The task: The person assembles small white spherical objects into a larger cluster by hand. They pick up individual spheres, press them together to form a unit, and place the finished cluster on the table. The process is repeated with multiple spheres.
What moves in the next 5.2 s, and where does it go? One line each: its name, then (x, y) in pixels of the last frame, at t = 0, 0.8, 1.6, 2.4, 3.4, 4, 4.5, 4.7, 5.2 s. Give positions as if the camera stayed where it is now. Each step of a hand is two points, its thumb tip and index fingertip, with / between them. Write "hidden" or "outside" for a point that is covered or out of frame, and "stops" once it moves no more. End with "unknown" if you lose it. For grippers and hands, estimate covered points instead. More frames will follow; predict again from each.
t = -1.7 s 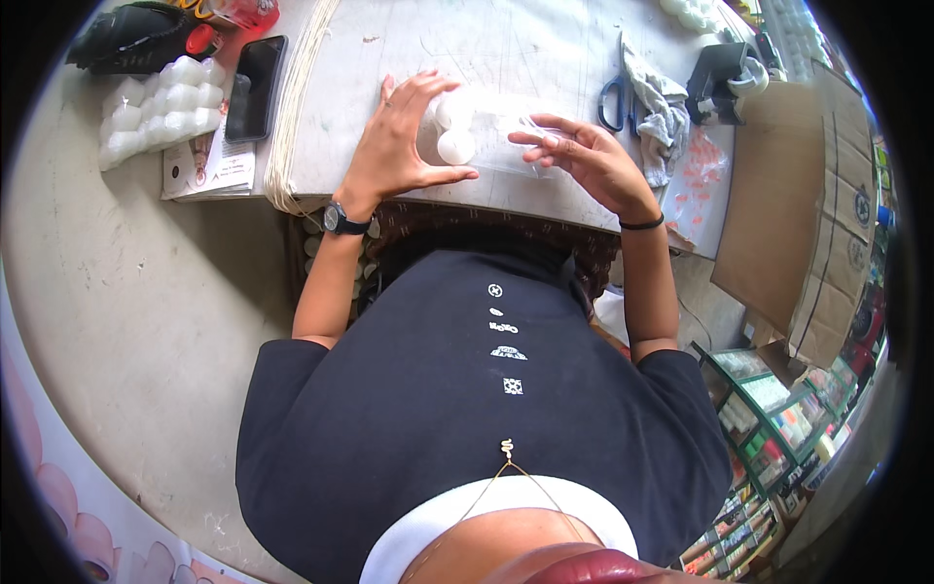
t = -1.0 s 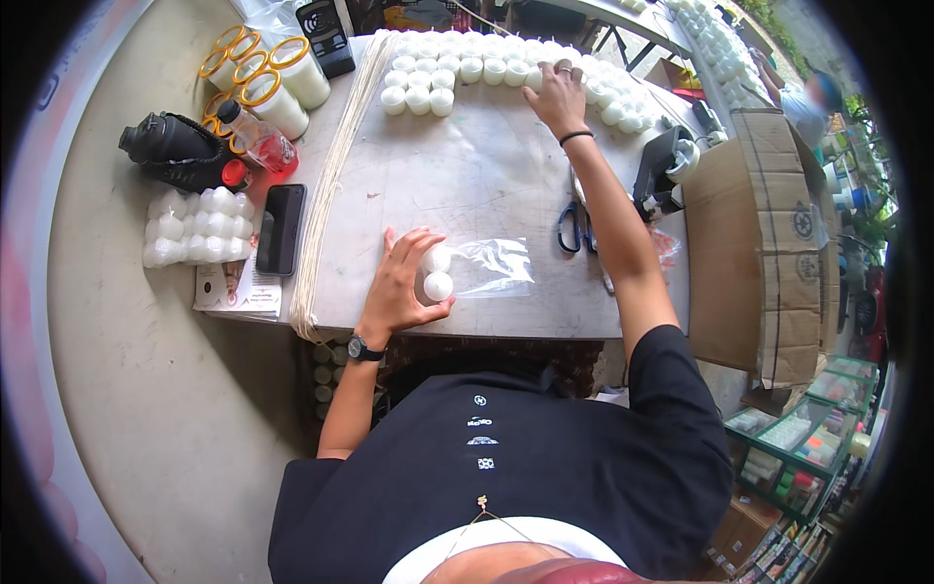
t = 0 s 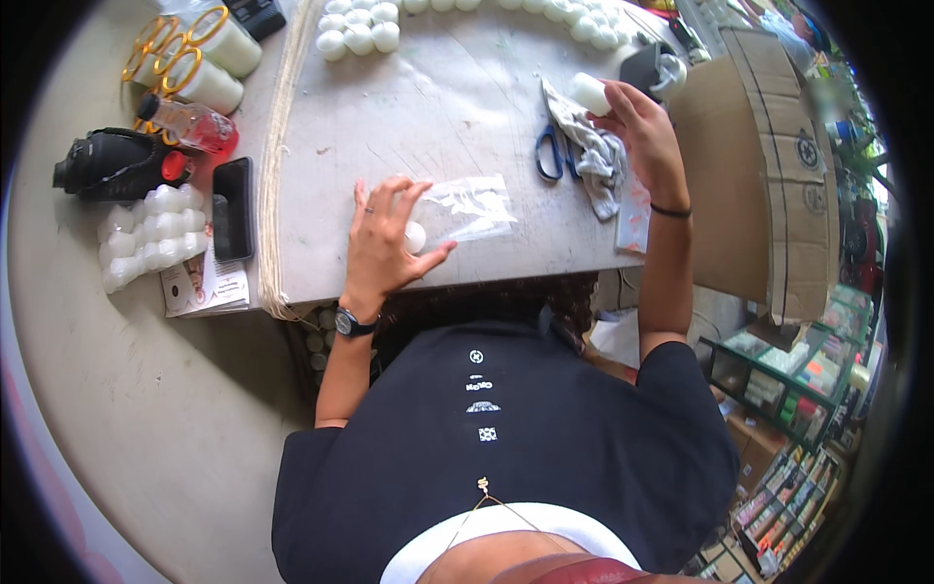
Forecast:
small white candle: (588, 92) (499, 206) (470, 196) (439, 204) (434, 199) stops
small white candle: hidden hidden hidden hidden hidden (421, 46) (497, 192) (476, 212) (471, 210)
left hand: (452, 242)/(428, 185) (446, 245)/(429, 191) (450, 244)/(430, 183) (454, 242)/(418, 174) (443, 241)/(421, 215) (436, 250)/(402, 186) (435, 245)/(424, 196) (433, 241)/(420, 194) (435, 243)/(430, 199)
right hand: (610, 85)/(591, 87) (511, 221)/(512, 177) (489, 202)/(482, 180) (469, 209)/(457, 189) (507, 179)/(475, 142) (403, 67)/(417, 43) (509, 209)/(496, 174) (499, 217)/(488, 183) (485, 210)/(455, 164)

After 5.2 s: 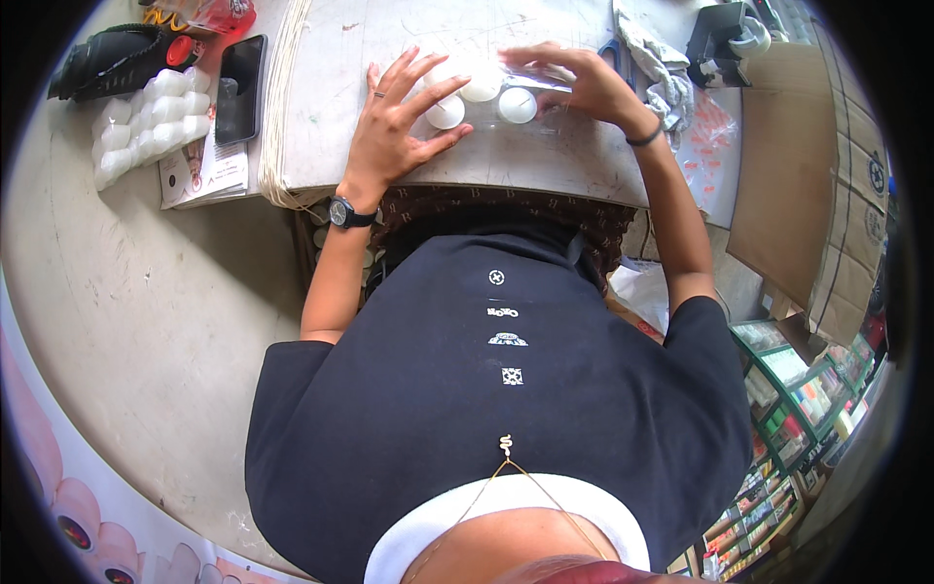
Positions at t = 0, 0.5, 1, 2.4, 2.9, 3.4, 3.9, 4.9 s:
clear plastic bag of white candles: (487, 92) (480, 95) (483, 93) (485, 94) (480, 89) (486, 82) (487, 83) (474, 77)
small white candle: (517, 105) (493, 112) (471, 108) (467, 108) (462, 98) stops
small white candle: outside outside outside outside outside (591, 15) (536, 55) (487, 53)
left hand: (470, 134)/(471, 83) (490, 141)/(472, 70) (492, 131)/(490, 69) (493, 121)/(479, 55) (497, 115)/(468, 56) (500, 119)/(467, 43) stops
right hand: (532, 109)/(507, 51) (515, 113)/(490, 57) (487, 112)/(470, 48) (527, 80)/(504, 59) outside (594, 49)/(596, 14) (536, 86)/(546, 31) (517, 68)/(506, 53)

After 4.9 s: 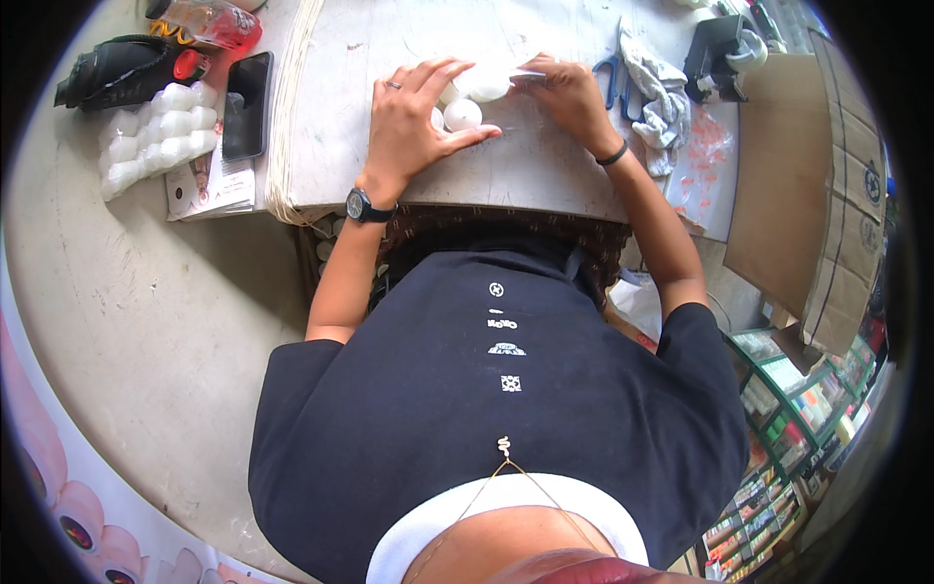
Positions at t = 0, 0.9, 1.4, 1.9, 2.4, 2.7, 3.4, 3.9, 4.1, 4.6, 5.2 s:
clear plastic bag of white candles: (474, 99) (479, 102) (488, 103) (487, 100) (477, 99) (473, 97) (470, 96) (466, 96) (459, 95) (487, 112) (502, 127)
small white candle: (463, 115) (464, 117) (463, 116) (461, 116) (457, 115) (453, 111) (451, 112) (445, 111) (438, 113) hidden hidden
small white candle: hidden hidden (531, 101) (517, 107) (500, 114) (490, 113) (484, 112) (475, 112) (473, 114) hidden hidden
left hand: (496, 135)/(471, 69) (495, 133)/(468, 70) (494, 135)/(472, 65) (497, 139)/(482, 69) (495, 131)/(485, 65) (500, 131)/(483, 63) (505, 140)/(486, 62) (502, 141)/(480, 60) (489, 150)/(440, 48) (499, 161)/(461, 82) (514, 152)/(508, 137)
right hand: (516, 89)/(506, 74) outside (548, 119)/(542, 71) (534, 106)/(516, 46) (518, 97)/(492, 63) (512, 100)/(494, 63) (503, 105)/(484, 54) (494, 115)/(481, 61) (489, 115)/(465, 61) (509, 118)/(516, 78) (523, 118)/(524, 94)

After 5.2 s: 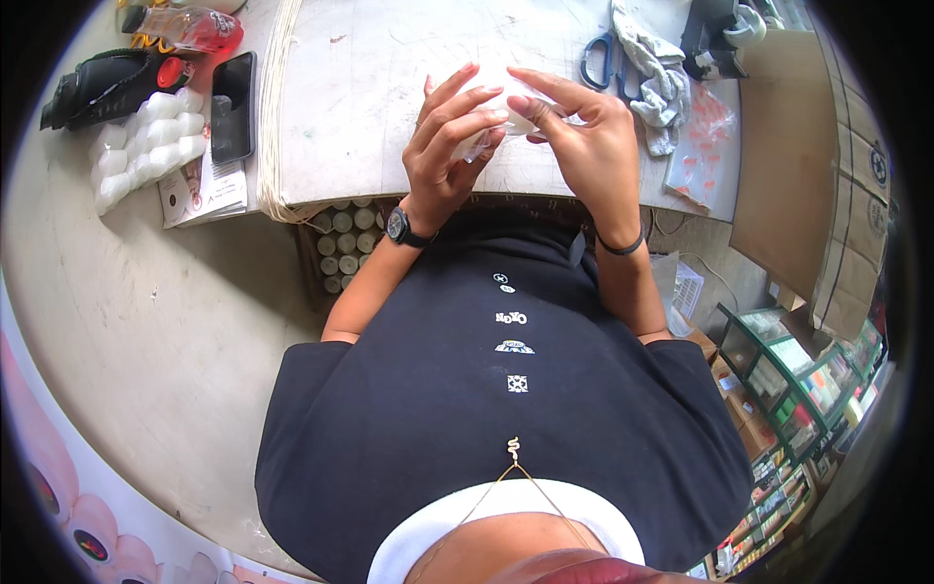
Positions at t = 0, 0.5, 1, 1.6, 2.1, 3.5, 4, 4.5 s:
clear plastic bag of white candles: (493, 109) (512, 98) (493, 91) (490, 92) (495, 97) (506, 99) (501, 95) (514, 95)
left hand: (508, 135)/(501, 120) (510, 119)/(504, 95) (502, 149)/(444, 91) (498, 129)/(477, 74) (499, 125)/(493, 92) (507, 126)/(506, 93) (506, 96)/(487, 71) (515, 96)/(518, 73)
right hand: (515, 100)/(515, 75) (535, 118)/(539, 21) (513, 141)/(549, 97) (514, 129)/(513, 90) (513, 134)/(517, 99) (528, 125)/(528, 107) (527, 106)/(537, 99) (540, 91)/(538, 59)

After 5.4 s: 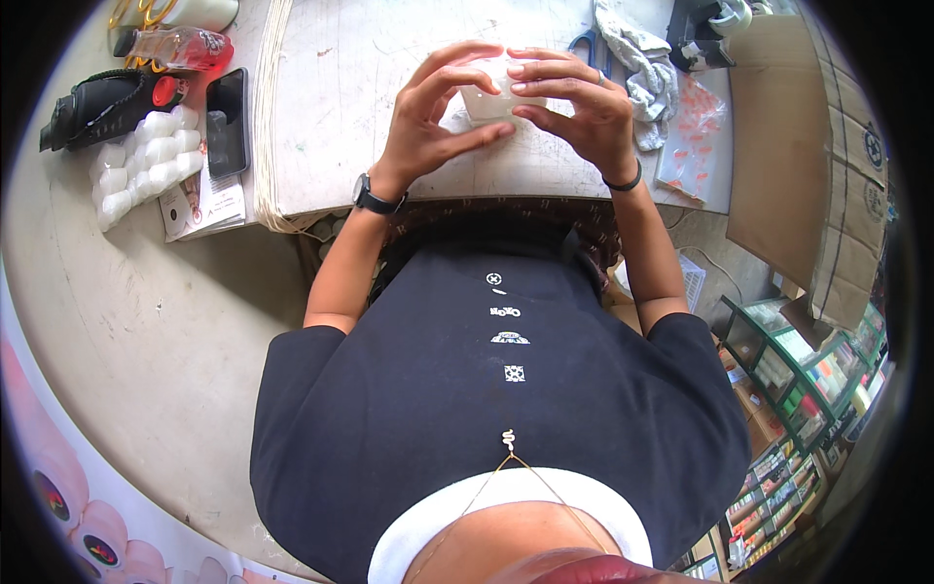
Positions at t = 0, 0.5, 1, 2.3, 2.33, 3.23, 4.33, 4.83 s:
clear plastic bag of white candles: (495, 88) (517, 90) (540, 97) (552, 91) (551, 91) (548, 93) (514, 86) (523, 86)
left hand: (510, 127)/(500, 94) (526, 124)/(527, 106) (539, 137)/(540, 134) (552, 129)/(551, 129) (552, 130)/(551, 129) (545, 134)/(552, 138) (528, 126)/(517, 129) (524, 120)/(513, 56)
right hand: (518, 116)/(516, 91) (552, 117)/(552, 92) (727, 32)/(713, 39) (610, 113)/(621, 114) (607, 113)/(619, 114) (585, 98)/(613, 99) (574, 81)/(552, 58) (554, 81)/(532, 48)

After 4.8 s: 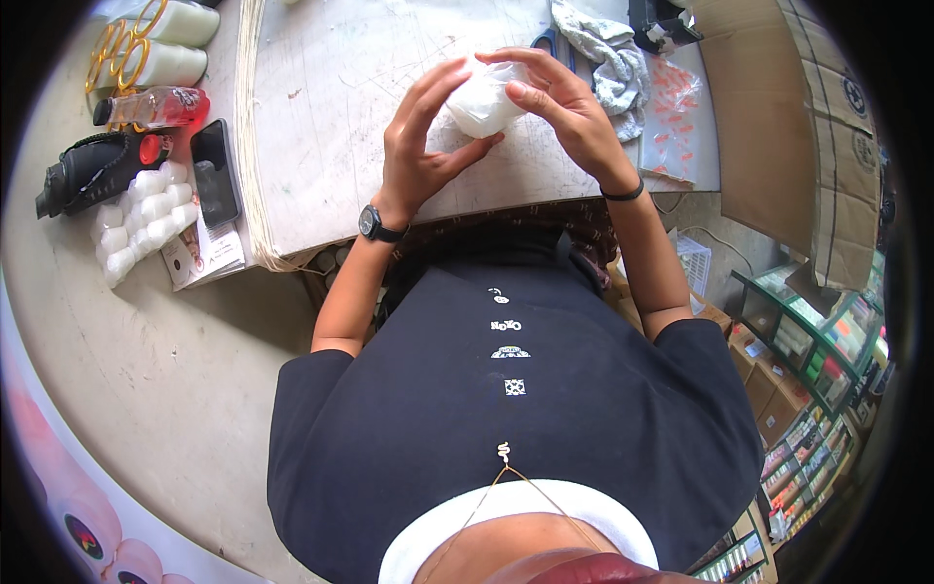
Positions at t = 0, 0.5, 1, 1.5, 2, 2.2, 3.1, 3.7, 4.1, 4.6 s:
clear plastic bag of white candles: (485, 99) (504, 93) (507, 97) (508, 96) (522, 94) (534, 97) (536, 93) (492, 67) (488, 76) (470, 89)
left hand: (493, 132)/(468, 72) (498, 136)/(495, 107) (501, 138)/(515, 114) (502, 133)/(524, 118) (519, 139)/(554, 130) (519, 138)/(561, 133) (515, 131)/(548, 128) (493, 114)/(426, 76) (494, 102)/(417, 23) (479, 113)/(475, 64)
right hand: (513, 89)/(488, 59) (558, 76)/(541, 39) (692, 10)/(682, 14) (674, 58)/(671, 66) (567, 94)/(549, 112) (560, 99)/(549, 118) (558, 118)/(558, 118) (480, 102)/(521, 37) (525, 99)/(529, 46) (686, 2)/(676, 12)

